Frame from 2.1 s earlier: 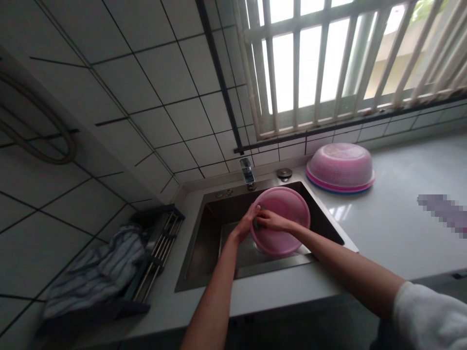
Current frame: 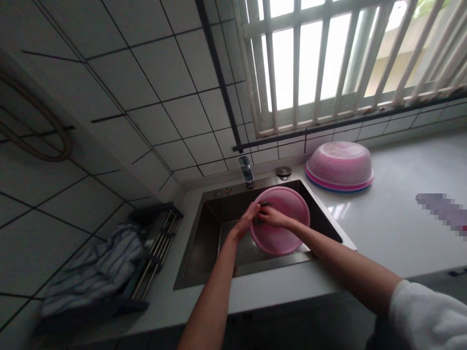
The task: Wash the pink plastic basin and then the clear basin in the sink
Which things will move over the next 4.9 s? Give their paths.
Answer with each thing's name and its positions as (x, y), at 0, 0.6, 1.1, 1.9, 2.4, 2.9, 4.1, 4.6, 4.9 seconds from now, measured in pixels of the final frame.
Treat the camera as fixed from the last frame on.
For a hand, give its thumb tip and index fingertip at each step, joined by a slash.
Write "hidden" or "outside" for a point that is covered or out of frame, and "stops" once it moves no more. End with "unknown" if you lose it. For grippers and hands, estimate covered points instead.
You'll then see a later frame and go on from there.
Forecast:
small green scouring pad: (260, 215) (256, 224) (259, 214) (261, 211) (261, 210) (261, 209) (262, 209) (264, 204) (261, 209)
right hand: (256, 217)/(257, 219) (253, 224)/(257, 227) (254, 213)/(257, 217) (259, 203)/(260, 207) (260, 202)/(260, 205) (260, 202)/(260, 206) (260, 204)/(261, 208) (261, 198)/(263, 204) (258, 206)/(260, 211)

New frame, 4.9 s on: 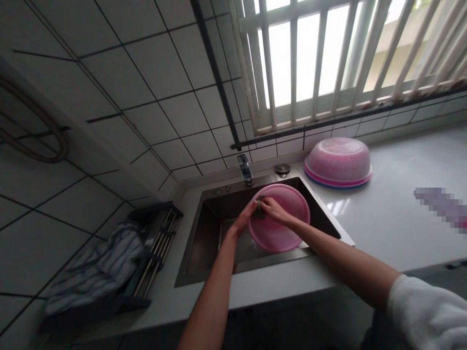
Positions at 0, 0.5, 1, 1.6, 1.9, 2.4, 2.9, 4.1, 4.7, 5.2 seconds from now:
small green scouring pad: (260, 206) (255, 222) (258, 214) (261, 207) (256, 223) (259, 224) (256, 220) (263, 201) (255, 219) (255, 224)
right hand: (257, 204)/(259, 209) (255, 215)/(256, 217) (256, 210)/(258, 214) (262, 201)/(261, 204) (255, 218)/(257, 222) (256, 222)/(256, 223) (254, 220)/(257, 224) (262, 194)/(264, 199) (253, 221)/(257, 225) (254, 225)/(256, 228)

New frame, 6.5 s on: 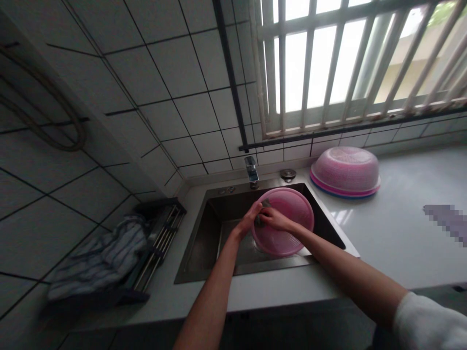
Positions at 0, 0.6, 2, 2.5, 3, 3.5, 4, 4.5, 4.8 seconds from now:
right hand: (259, 218)/(260, 222) (259, 216)/(260, 220) (260, 210)/(261, 215) (262, 206)/(262, 211) (263, 206)/(263, 210) (259, 212)/(260, 217) (257, 215)/(260, 219) (257, 214)/(259, 219) (264, 201)/(266, 207)

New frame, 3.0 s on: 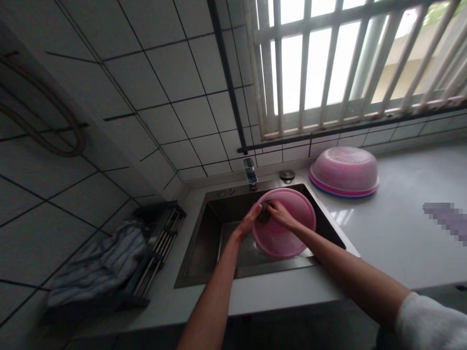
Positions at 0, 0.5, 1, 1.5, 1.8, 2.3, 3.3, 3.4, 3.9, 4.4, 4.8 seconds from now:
small green scouring pad: (263, 213) (261, 218) (260, 218) (259, 219) (264, 210) (263, 212) (261, 218) (260, 227) (259, 229) (258, 222) (259, 218)
left hand: (261, 206)/(266, 202) (261, 207)/(266, 204) (260, 206)/(266, 203) (253, 203)/(268, 212) (257, 202)/(268, 207) (256, 201)/(270, 210) (258, 205)/(266, 204) stops
right hand: (263, 207)/(263, 212) (259, 214)/(260, 218) (257, 217)/(260, 221) (257, 216)/(259, 221) (264, 203)/(265, 209) (261, 207)/(263, 212) (262, 216)/(261, 220) (260, 227)/(260, 231) (259, 232)/(261, 235) (257, 223)/(261, 228) (258, 215)/(260, 221)

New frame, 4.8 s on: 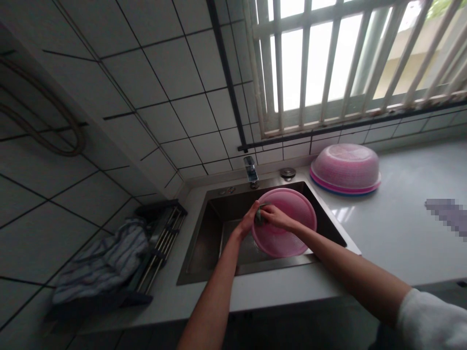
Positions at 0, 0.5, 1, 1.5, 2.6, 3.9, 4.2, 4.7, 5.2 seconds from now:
small green scouring pad: (259, 216) (259, 220) (261, 217) (262, 212) (261, 215) (257, 221) (264, 204) (262, 211) (264, 212)
right hand: (258, 213)/(261, 218) (258, 213)/(261, 219) (260, 211)/(263, 216) (261, 206)/(263, 212) (260, 213)/(261, 217) (257, 221)/(261, 225) (264, 205)/(264, 209) (261, 208)/(263, 213) (263, 208)/(262, 213)

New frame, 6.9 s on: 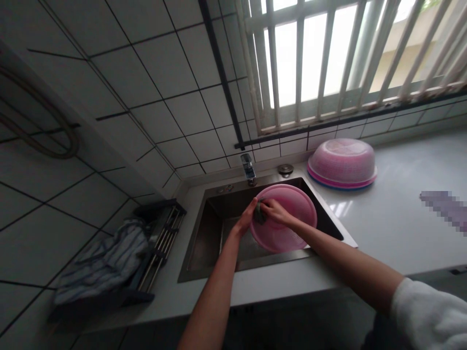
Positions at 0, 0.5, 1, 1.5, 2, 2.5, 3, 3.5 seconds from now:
small green scouring pad: (260, 213) (262, 210) (263, 208) (264, 206) (264, 203) (262, 206) (263, 204) (262, 209)
right hand: (258, 206)/(260, 212) (260, 204)/(261, 209) (262, 203)/(262, 208) (265, 198)/(264, 203) (265, 196)/(265, 200) (261, 201)/(262, 206) (264, 197)/(264, 201) (264, 204)/(262, 209)

